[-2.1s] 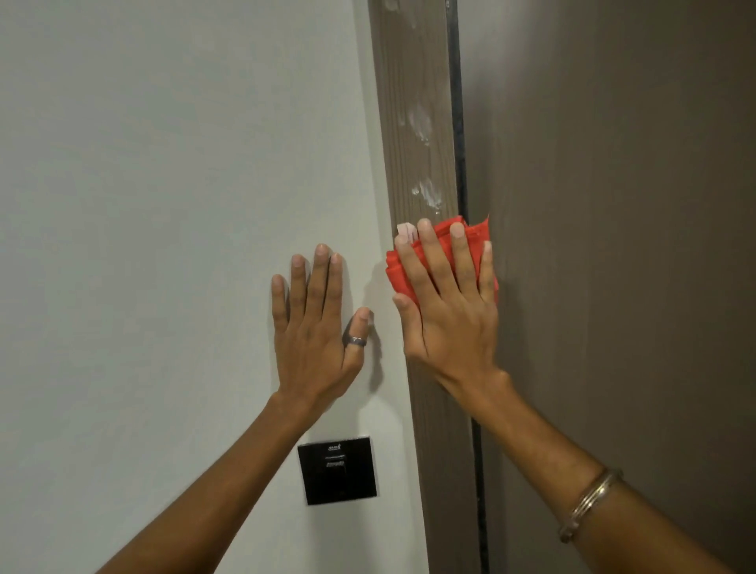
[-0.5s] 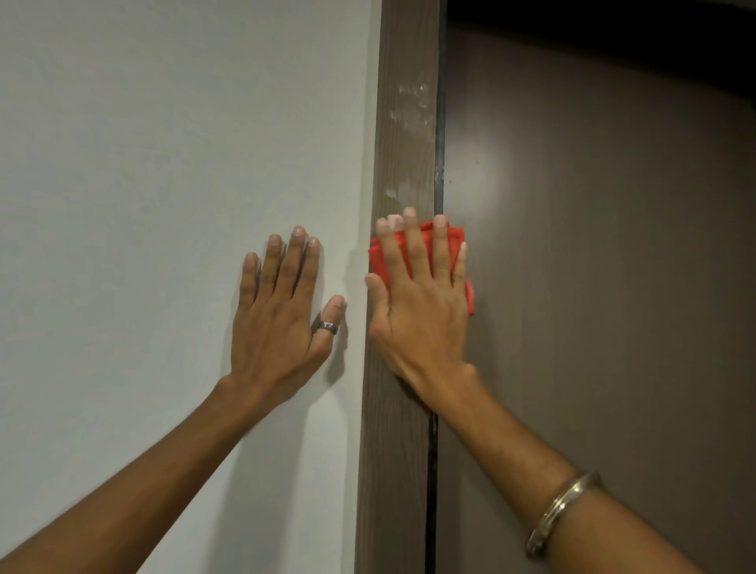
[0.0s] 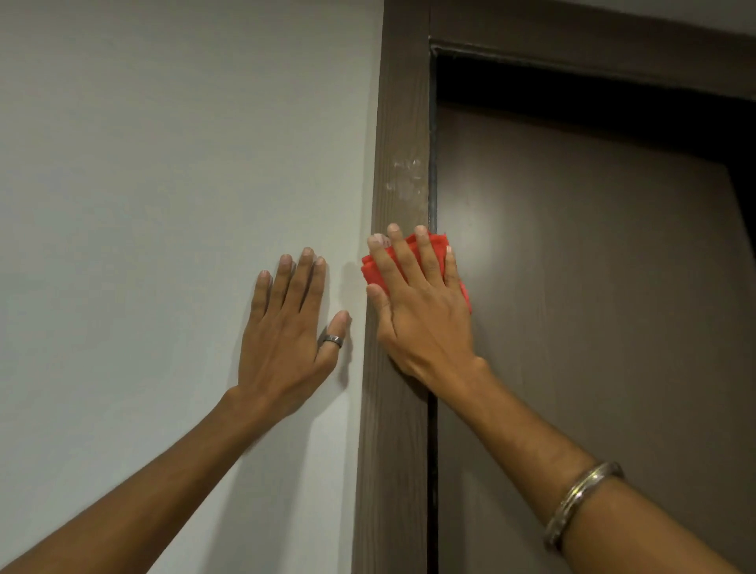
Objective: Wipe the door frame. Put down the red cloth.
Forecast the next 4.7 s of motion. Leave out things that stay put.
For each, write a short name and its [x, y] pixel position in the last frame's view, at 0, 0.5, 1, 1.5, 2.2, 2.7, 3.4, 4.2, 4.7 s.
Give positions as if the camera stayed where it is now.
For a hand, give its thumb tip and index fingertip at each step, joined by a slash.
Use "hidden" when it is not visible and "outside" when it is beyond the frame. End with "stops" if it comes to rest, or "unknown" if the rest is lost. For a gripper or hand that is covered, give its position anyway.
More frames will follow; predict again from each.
red cloth: [415, 276] [419, 228] [419, 163] [415, 93] [415, 133] [411, 302] [407, 545] outside hidden
left hand: [336, 317]/[312, 260] [334, 298]/[310, 240] [345, 244]/[318, 189] [346, 226]/[320, 170] [344, 249]/[315, 196] [336, 378]/[311, 319] [316, 537]/[303, 460] outside unknown
right hand: [373, 279]/[385, 229] [373, 220]/[389, 178] [378, 155]/[389, 115] [377, 81]/[392, 49] [375, 120]/[391, 86] [363, 301]/[388, 256] [356, 542]/[389, 472] outside unknown

